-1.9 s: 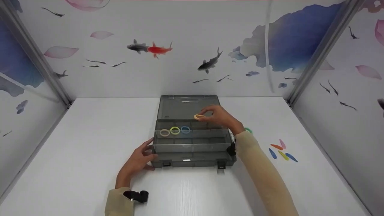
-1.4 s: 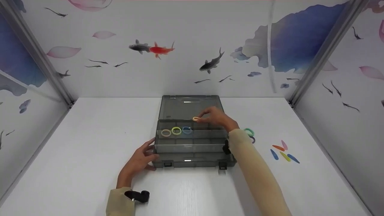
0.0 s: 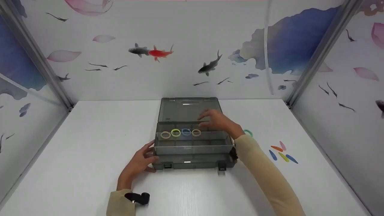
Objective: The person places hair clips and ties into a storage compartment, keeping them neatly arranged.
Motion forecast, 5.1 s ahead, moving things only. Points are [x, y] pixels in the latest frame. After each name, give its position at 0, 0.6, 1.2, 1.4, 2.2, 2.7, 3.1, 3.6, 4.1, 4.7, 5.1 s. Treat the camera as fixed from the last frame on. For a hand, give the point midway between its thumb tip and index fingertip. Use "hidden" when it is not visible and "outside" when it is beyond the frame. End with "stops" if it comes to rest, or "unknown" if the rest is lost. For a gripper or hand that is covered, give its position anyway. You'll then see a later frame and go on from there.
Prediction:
green hair tie: [248, 133] [248, 133] [248, 133] [248, 133] [246, 132] [247, 133] [246, 132] [246, 132] [245, 131] [242, 128] [236, 122]
right hand: [202, 124] [222, 128] [244, 126] [246, 127] [247, 133] [248, 133] [247, 133] [247, 133] [247, 134] [243, 129] [237, 123]

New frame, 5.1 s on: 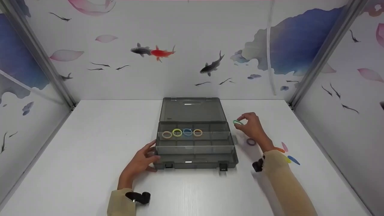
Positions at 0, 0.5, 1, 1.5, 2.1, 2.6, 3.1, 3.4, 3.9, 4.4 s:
green hair tie: [238, 122] [222, 117] [210, 119] [207, 124] [208, 132] stops
right hand: [239, 124] [224, 119] [213, 121] [211, 126] [212, 130] [212, 129] [222, 130] [233, 127] [251, 131] [254, 136]

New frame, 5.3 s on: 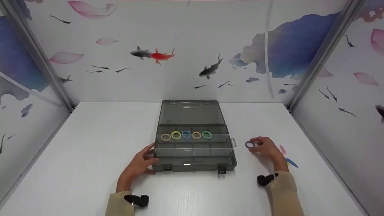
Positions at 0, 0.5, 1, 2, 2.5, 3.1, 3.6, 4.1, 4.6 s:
purple hair tie: [250, 145] [249, 145] [248, 145] [246, 138] [241, 133] [230, 126] [219, 125] [217, 128] [218, 135]
right hand: [252, 146] [251, 146] [250, 146] [249, 140] [244, 136] [234, 129] [222, 128] stops

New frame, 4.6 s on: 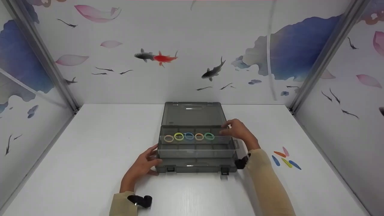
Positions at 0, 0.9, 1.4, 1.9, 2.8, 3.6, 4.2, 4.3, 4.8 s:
right hand: [223, 131] [250, 134] [275, 136] [289, 145] [288, 151] [288, 152] [288, 152] [288, 152] [286, 148]

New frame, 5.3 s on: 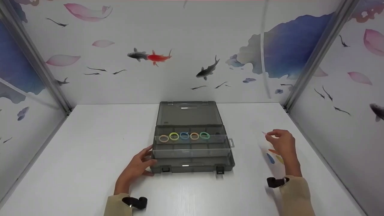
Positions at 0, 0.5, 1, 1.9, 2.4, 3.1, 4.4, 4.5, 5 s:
pink hair clip: [265, 134] [247, 133] [231, 135] [190, 131] [175, 135] [163, 143] [164, 149] stops
right hand: [269, 136] [251, 135] [234, 136] [196, 133] [182, 136] [170, 144] [176, 142] [178, 142] [194, 144]

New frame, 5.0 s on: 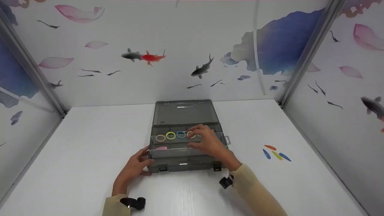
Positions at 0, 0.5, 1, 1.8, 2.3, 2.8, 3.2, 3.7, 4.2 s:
right hand: [191, 142] [216, 137] [240, 134] [273, 133] [274, 143] [274, 147] [273, 148] [273, 147] [273, 141]

